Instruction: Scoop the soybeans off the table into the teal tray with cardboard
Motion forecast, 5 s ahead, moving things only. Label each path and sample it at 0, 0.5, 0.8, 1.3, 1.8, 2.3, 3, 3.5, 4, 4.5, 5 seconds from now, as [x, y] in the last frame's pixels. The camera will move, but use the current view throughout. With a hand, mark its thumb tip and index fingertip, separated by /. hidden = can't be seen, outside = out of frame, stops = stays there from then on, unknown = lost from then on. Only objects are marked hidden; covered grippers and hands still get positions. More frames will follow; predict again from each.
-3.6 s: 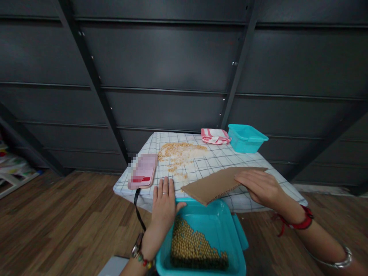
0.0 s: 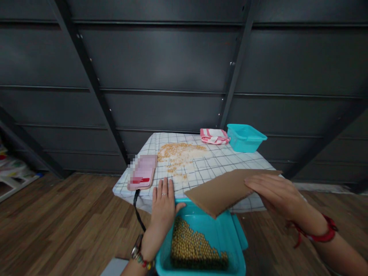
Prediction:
brown cardboard sheet: [228, 189] [223, 179] [220, 183] [219, 183] [221, 183] [223, 183] [227, 180] [230, 181] [227, 164] [231, 175] [237, 176]
left hand: [182, 197]/[171, 181] [183, 199]/[171, 181] [183, 199]/[171, 181] [182, 199]/[171, 181] [181, 200]/[170, 182] [182, 200]/[171, 182] [182, 200]/[171, 183] [181, 202]/[172, 182] [183, 202]/[172, 183] [182, 201]/[171, 183] [184, 205]/[171, 183]
right hand: [262, 187]/[244, 187] [250, 181]/[235, 181] [249, 182]/[233, 183] [248, 181]/[233, 182] [250, 182]/[234, 182] [253, 180]/[238, 180] [257, 182]/[238, 181] [262, 182]/[241, 181] [247, 165]/[234, 164] [261, 175]/[244, 174] [266, 175]/[248, 173]

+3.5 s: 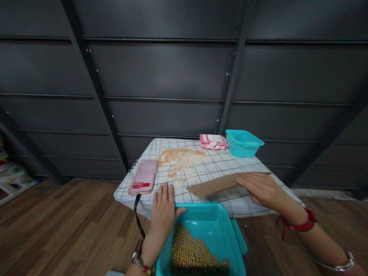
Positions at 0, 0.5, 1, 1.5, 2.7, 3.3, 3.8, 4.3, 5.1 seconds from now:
brown cardboard sheet: [224, 182] [222, 167] [226, 177] [231, 178] [224, 171] [222, 182] [224, 182] [227, 176] [229, 184]
right hand: [252, 182]/[234, 182] [241, 168]/[229, 167] [252, 176]/[237, 176] [256, 176]/[240, 175] [243, 172]/[228, 170] [235, 193]/[230, 190] [223, 174]/[215, 166] [226, 161]/[224, 160] [251, 183]/[235, 183]

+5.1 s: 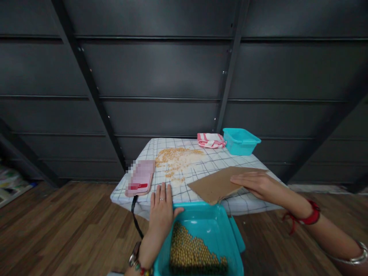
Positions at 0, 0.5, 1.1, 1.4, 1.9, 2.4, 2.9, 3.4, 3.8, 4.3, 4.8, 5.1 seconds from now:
brown cardboard sheet: [225, 182] [232, 185] [231, 178] [226, 170] [228, 174] [222, 171] [213, 190] [210, 190] [212, 186] [221, 168] [212, 171] [209, 164]
right hand: [246, 182]/[230, 182] [258, 185]/[238, 183] [251, 179]/[233, 179] [246, 171]/[231, 170] [246, 175]/[231, 174] [240, 171]/[226, 170] [238, 187]/[220, 189] [231, 189]/[215, 191] [230, 188]/[216, 189] [238, 173]/[224, 170] [230, 171]/[216, 171] [223, 167]/[211, 166]

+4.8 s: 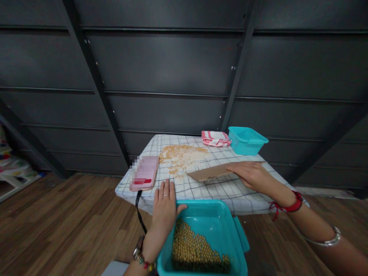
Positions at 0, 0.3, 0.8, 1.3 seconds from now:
brown cardboard sheet: [221, 169] [218, 163] [213, 162] [215, 153]
right hand: [240, 171]/[226, 170] [233, 166]/[220, 165] [229, 165]/[216, 164] [227, 157]/[216, 153]

